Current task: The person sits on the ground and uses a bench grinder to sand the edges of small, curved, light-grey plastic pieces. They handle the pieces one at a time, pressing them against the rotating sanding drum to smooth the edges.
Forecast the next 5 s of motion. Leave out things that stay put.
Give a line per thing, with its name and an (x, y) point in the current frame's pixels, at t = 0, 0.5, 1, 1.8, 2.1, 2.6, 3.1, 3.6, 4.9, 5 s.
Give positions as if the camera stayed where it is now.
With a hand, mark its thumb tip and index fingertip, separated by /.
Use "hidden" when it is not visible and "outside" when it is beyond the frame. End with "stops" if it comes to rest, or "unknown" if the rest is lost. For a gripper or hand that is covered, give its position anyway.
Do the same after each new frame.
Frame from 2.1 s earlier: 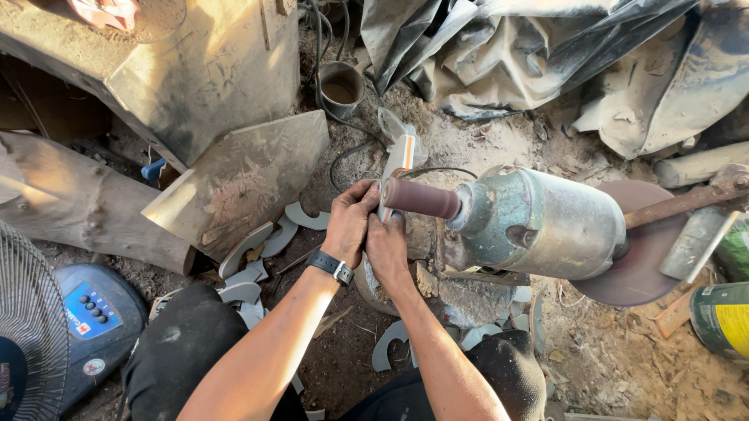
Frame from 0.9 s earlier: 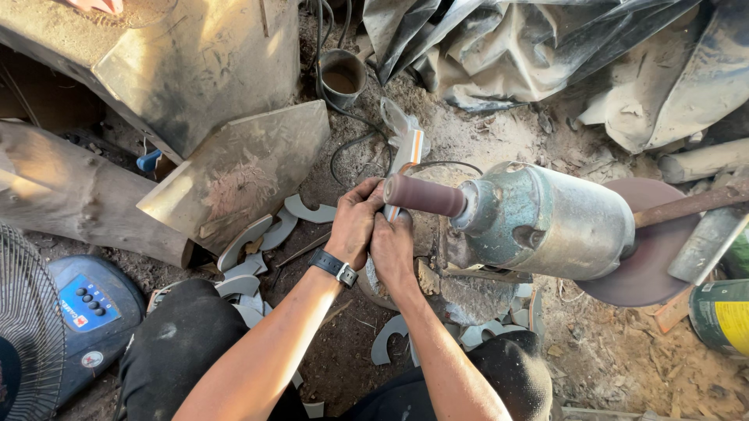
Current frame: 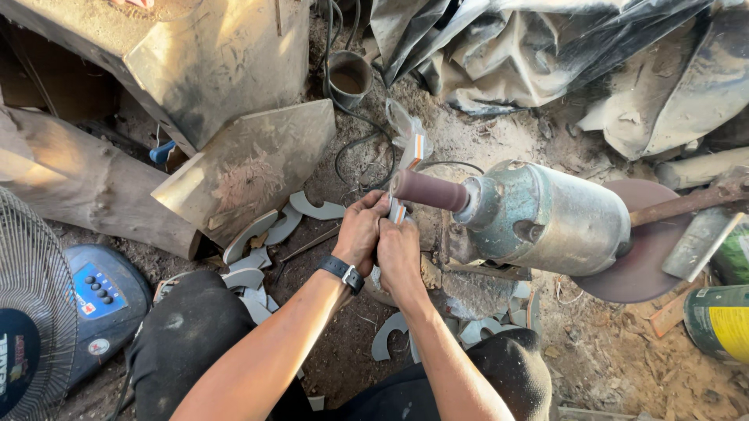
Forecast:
curved light-grey plastic piece with orange stripe: (403, 178) (410, 176) (409, 173) (387, 213) (402, 210) (401, 222) (397, 227) (402, 204) (406, 209) (407, 209)
left hand: (386, 199)/(394, 196) (396, 187)/(405, 183) (393, 183)/(402, 183) (377, 196)/(385, 196) (388, 194)/(396, 187) (391, 197)/(400, 191) (387, 212)/(399, 208) (391, 194)/(400, 190) (398, 194)/(408, 187) (400, 188)/(410, 184)
right hand: (384, 222)/(376, 225) (389, 211)/(388, 210) (387, 209)/(392, 208) (384, 246)/(379, 250) (397, 234)/(411, 232) (396, 238)/(407, 241) (392, 251)/(404, 253) (395, 223)/(405, 225) (396, 228)/(405, 236) (397, 228)/(405, 233)

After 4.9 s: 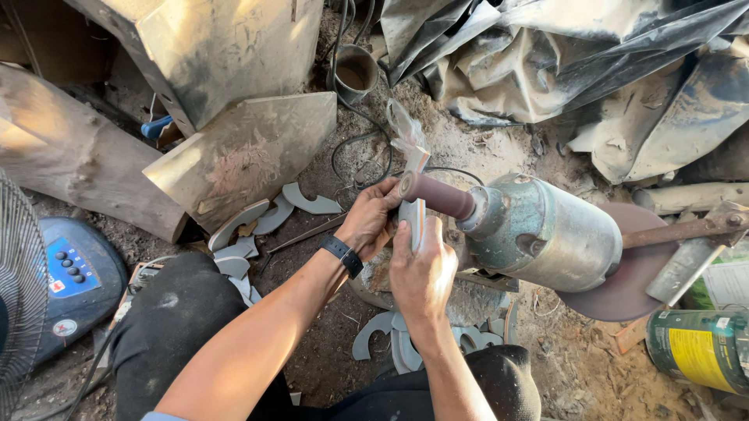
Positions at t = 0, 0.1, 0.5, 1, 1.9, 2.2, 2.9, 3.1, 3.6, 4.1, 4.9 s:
curved light-grey plastic piece with orange stripe: (412, 205) (413, 205) (405, 216) (385, 245) (409, 227) (409, 223) (413, 202) (412, 202) (401, 222) (464, 321) (477, 329)
curved light-grey plastic piece with orange stripe: (307, 205) (307, 205) (307, 205) (307, 205) (307, 205) (307, 205) (307, 205) (307, 205) (307, 205) (307, 205) (348, 220)
left hand: (403, 189)/(413, 184) (406, 183)/(416, 180) (395, 199)/(406, 194) (374, 228)/(369, 210) (376, 193)/(381, 179) (393, 195)/(397, 179) (408, 178)/(412, 174) (410, 176)/(413, 174) (385, 187)/(390, 183) (257, 225)/(257, 218) (333, 218)/(332, 210)
right hand: (404, 222)/(411, 231) (404, 223)/(412, 228) (399, 232)/(408, 239) (411, 260)/(406, 276) (409, 252)/(398, 243) (391, 226)/(387, 233) (396, 209)/(392, 214) (395, 210)/(390, 214) (385, 222)/(380, 227) (456, 356)/(460, 345) (359, 305)/(369, 264)

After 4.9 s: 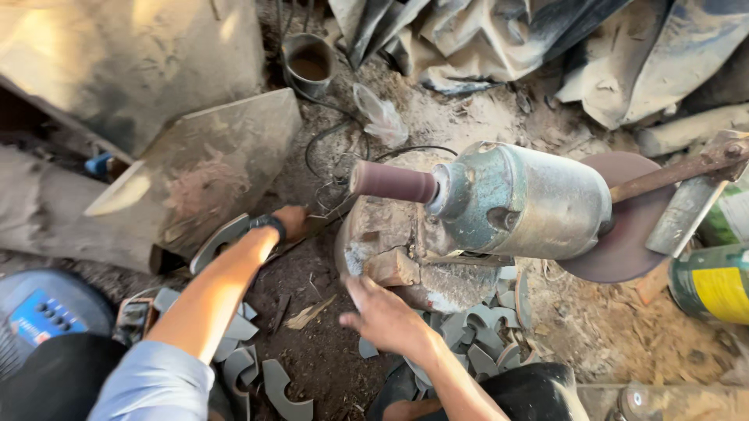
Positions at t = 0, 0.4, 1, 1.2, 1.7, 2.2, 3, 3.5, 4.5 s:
curved light-grey plastic piece with orange stripe: (317, 233) (341, 242) (360, 186) (364, 168) (373, 164) (373, 162) (373, 161) (370, 174) (374, 164)
left hand: (312, 226)/(310, 217) (316, 207)/(328, 227) (345, 200)/(357, 193) (346, 182)/(358, 177) (359, 179)/(368, 173) (361, 177)/(370, 171) (360, 180)/(370, 175) (356, 198)/(365, 191) (362, 179)/(371, 171)
right hand: (341, 321)/(347, 275) (358, 275)/(361, 267) (341, 226)/(341, 231) (344, 210)/(340, 216) (357, 207)/(355, 206) (357, 207)/(361, 205) (357, 210)/(355, 203) (355, 222)/(348, 216) (357, 206)/(361, 199)

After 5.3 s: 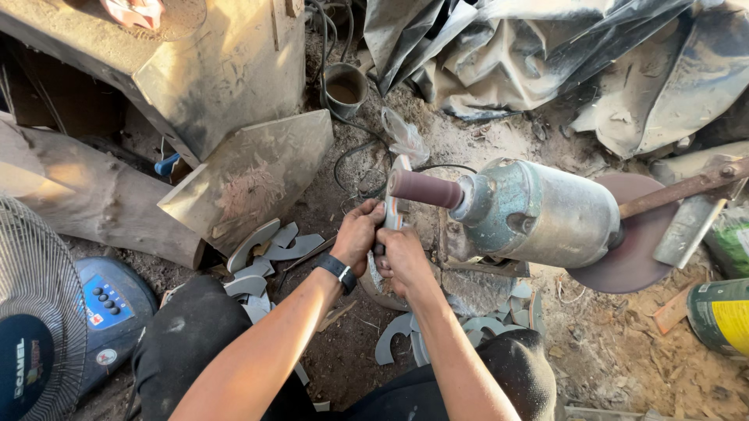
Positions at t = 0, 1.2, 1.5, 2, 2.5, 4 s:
curved light-grey plastic piece with orange stripe: (393, 203) (396, 223) (399, 202) (394, 221) (373, 246) (402, 207)
left hand: (380, 205)/(391, 203) (387, 206)/(398, 200) (394, 183)/(401, 176) (386, 208)/(396, 204) (379, 231)/(379, 215) (395, 185)/(401, 175)
right hand: (378, 232)/(379, 237) (389, 234)/(402, 230) (390, 217)/(402, 217) (388, 236)/(400, 240) (405, 235)/(417, 221) (389, 211)/(388, 218)

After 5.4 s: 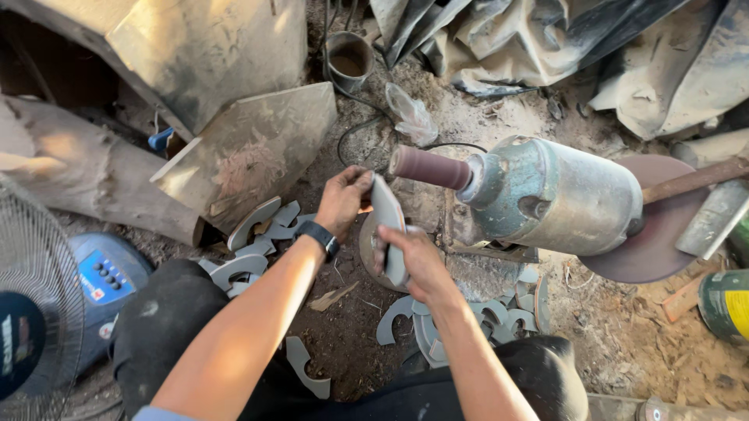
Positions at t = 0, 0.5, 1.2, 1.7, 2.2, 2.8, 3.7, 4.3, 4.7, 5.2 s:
curved light-grey plastic piece with orange stripe: (390, 226) (494, 308) hidden hidden hidden hidden hidden hidden hidden hidden
curved light-grey plastic piece with orange stripe: (288, 229) (294, 221) (353, 209) (389, 196) (412, 149) (410, 146) (414, 144) (410, 148) (409, 158) (413, 147)
left hand: (370, 177)/(376, 176) (290, 234)/(295, 226) (349, 198)/(357, 195) (368, 203)/(378, 207) (391, 166)/(401, 159) (396, 156)/(405, 155) (400, 155)/(409, 155) (395, 164)/(404, 165) (393, 182)/(401, 180) (398, 164)/(406, 159)
right hand: (381, 233)/(378, 245) (479, 347)/(494, 327) (378, 268)/(393, 216) (375, 238)/(379, 238) (385, 189)/(381, 197) (391, 194)/(396, 194) (393, 189)/(401, 183) (390, 195)/(386, 194) (390, 206)/(384, 211) (394, 192)/(399, 189)

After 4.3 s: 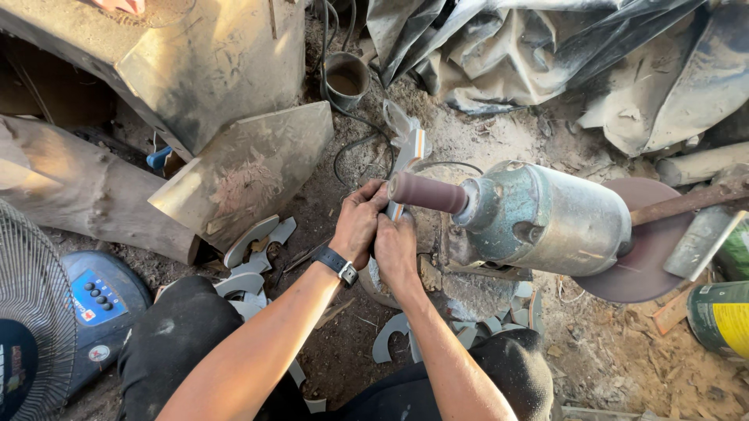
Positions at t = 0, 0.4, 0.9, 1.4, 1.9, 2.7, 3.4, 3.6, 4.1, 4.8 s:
curved light-grey plastic piece with orange stripe: (401, 172) (401, 181) (405, 171) (406, 169) (401, 194) (399, 214) (401, 204) (402, 203) (395, 227) (401, 205)
left hand: (387, 186)/(397, 187) (386, 203)/(394, 201) (390, 186)/(398, 181) (390, 178)/(399, 178) (386, 204)/(390, 206) (391, 193)/(399, 188) (393, 189)/(401, 183) (395, 184)/(400, 179) (384, 211)/(394, 204) (393, 194)/(403, 183)
right hand: (383, 216)/(379, 214) (383, 227)/(377, 232) (386, 212)/(392, 209) (387, 216)/(385, 208) (381, 231)/(384, 242) (392, 236)/(404, 242) (393, 228)/(405, 232) (393, 227)/(404, 234) (389, 246)/(400, 248) (389, 228)/(399, 235)

